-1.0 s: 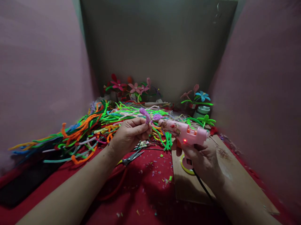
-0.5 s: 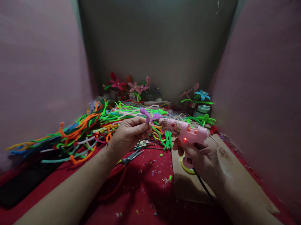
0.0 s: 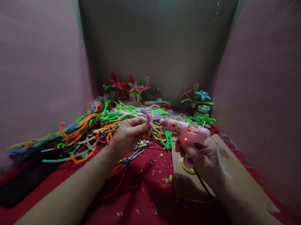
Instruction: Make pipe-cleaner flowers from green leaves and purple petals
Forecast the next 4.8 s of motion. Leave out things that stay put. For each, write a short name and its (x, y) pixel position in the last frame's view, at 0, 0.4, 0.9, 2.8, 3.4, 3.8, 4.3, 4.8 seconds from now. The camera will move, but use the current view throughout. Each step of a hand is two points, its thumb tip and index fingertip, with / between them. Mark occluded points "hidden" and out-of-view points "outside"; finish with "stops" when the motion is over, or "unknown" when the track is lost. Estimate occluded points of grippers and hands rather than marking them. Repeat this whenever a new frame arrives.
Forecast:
pink hot glue gun: (188, 134) (188, 134) (188, 135) hidden (225, 159) (234, 166) (232, 167) (245, 174)
purple pipe-cleaner flower on wire stem: (149, 120) (149, 120) (149, 120) (149, 120) (152, 123) (150, 123) (153, 123) (163, 137)
purple pipe-cleaner petal: (158, 117) (158, 117) (158, 117) (157, 117) (161, 119) (163, 119) (166, 121) (180, 134)
left hand: (151, 124)/(151, 127) (151, 126)/(151, 127) (151, 126)/(150, 128) (152, 125)/(151, 127) (153, 129)/(153, 129) (154, 129)/(153, 129) (156, 131)/(156, 132) (167, 145)/(167, 149)

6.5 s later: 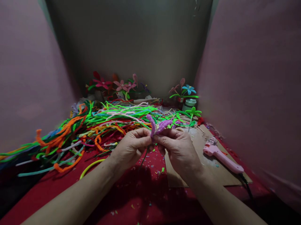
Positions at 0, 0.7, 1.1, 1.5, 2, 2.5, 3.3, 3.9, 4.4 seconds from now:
purple pipe-cleaner flower on wire stem: (153, 131) (153, 135) (154, 136) (155, 134) (158, 132) (157, 134) (161, 138) (160, 137) (158, 136)
purple pipe-cleaner petal: (165, 125) (164, 128) (166, 129) (167, 129) (169, 127) (171, 132) (177, 142) (175, 138) (173, 133)
left hand: (154, 139)/(152, 139) (155, 145)/(154, 142) (155, 146)/(154, 146) (157, 142)/(155, 145) (161, 145)/(160, 143) (160, 144)/(161, 148) (165, 150)/(166, 154) (163, 148)/(162, 152) (160, 144)/(158, 150)
right hand: (155, 136)/(154, 138) (154, 141)/(156, 139) (154, 142)/(156, 143) (155, 140)/(156, 139) (157, 138)/(159, 137) (159, 140)/(161, 143) (162, 147)/(165, 149) (162, 146)/(164, 147) (157, 143)/(162, 141)

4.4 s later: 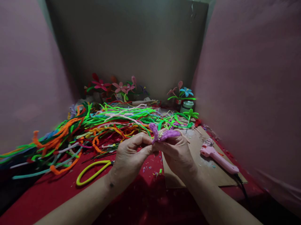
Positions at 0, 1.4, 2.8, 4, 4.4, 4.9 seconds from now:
pink hot glue gun: (217, 157) (217, 157) (217, 157) (217, 141) (211, 131) (170, 121)
purple pipe-cleaner flower on wire stem: (156, 137) (140, 124) (151, 133) (149, 130) (141, 125) (127, 117)
purple pipe-cleaner petal: (170, 134) (145, 115) (153, 125) (152, 122) (144, 116) (129, 107)
purple pipe-cleaner petal: hidden hidden (165, 129) (163, 131) (156, 123) (140, 112)
left hand: (157, 145)/(156, 151) (146, 132)/(143, 132) (158, 141)/(157, 139) (154, 140)/(152, 139) (147, 132)/(143, 131) (133, 122)/(129, 123)
right hand: (155, 144)/(159, 142) (176, 123)/(175, 123) (169, 128)/(174, 116) (220, 151)/(216, 152) (215, 141)/(203, 138) (171, 129)/(164, 131)

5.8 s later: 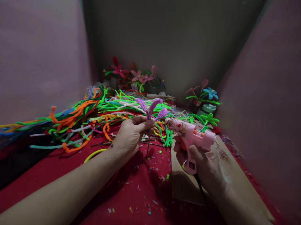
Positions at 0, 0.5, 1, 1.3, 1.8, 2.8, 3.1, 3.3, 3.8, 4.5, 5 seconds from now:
right hand: (189, 145)/(180, 140) (188, 145)/(180, 139) (187, 145)/(180, 138) (186, 146)/(182, 137) (185, 146)/(180, 134) (184, 147)/(179, 137) (185, 147)/(179, 133) (184, 147)/(178, 133) (183, 147)/(177, 135) (183, 146)/(177, 133) (183, 147)/(176, 133)

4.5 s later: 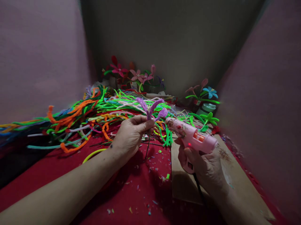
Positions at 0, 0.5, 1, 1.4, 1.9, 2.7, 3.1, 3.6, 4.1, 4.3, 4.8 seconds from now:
pink hot glue gun: (192, 136) (190, 137) (190, 137) (189, 139) (231, 165) (226, 163) (240, 172) stops
purple pipe-cleaner flower on wire stem: (149, 114) (149, 114) (149, 114) (148, 113) (152, 115) (156, 121) (164, 130) (165, 131) (168, 134) (169, 136) (173, 137)
purple pipe-cleaner petal: (157, 103) (157, 103) (156, 103) (155, 102) (158, 104) (162, 111) (169, 120) (174, 122) (179, 123) hidden hidden
purple pipe-cleaner petal: (163, 113) (162, 113) (162, 113) (162, 112) (166, 114) (173, 121) (183, 133) (199, 133) (191, 132) (190, 133) (190, 135)
left hand: (155, 123)/(152, 122) (156, 122)/(152, 122) (156, 122)/(152, 122) (155, 121)/(152, 121) (156, 122)/(152, 122) (161, 130)/(156, 129) (170, 140)/(169, 140) (172, 143)/(168, 143) (173, 146)/(167, 145) (173, 147)/(166, 146) (172, 149)/(167, 149)
right hand: (183, 146)/(177, 133) (183, 146)/(176, 132) (182, 146)/(176, 133) (181, 149)/(175, 133) (232, 173)/(230, 163) (226, 160)/(219, 156) (172, 142)/(173, 144) (180, 143)/(184, 145) (173, 143)/(175, 146) (173, 143)/(173, 146) (173, 143)/(172, 146)

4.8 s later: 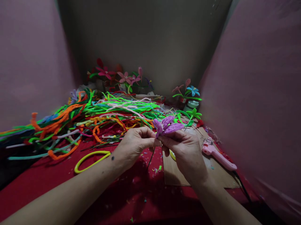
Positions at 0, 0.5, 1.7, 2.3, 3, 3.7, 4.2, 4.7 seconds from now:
purple pipe-cleaner flower on wire stem: (160, 131) (162, 134) (162, 134) (161, 129) (156, 127) (158, 123) (157, 123) (143, 112)
purple pipe-cleaner petal: (174, 128) (176, 134) (173, 133) (166, 130) hidden hidden hidden hidden
left hand: (160, 142)/(156, 142) (162, 145)/(157, 145) (162, 149)/(157, 147) (163, 142)/(160, 146) (155, 145)/(157, 146) (158, 136)/(158, 134) (156, 135)/(154, 134) (148, 123)/(142, 119)
right hand: (160, 136)/(160, 139) (161, 140)/(162, 144) (159, 141)/(161, 143) (158, 136)/(160, 136) (157, 134)/(159, 138) (157, 130)/(161, 134) (155, 130)/(158, 134) (179, 118)/(175, 117)

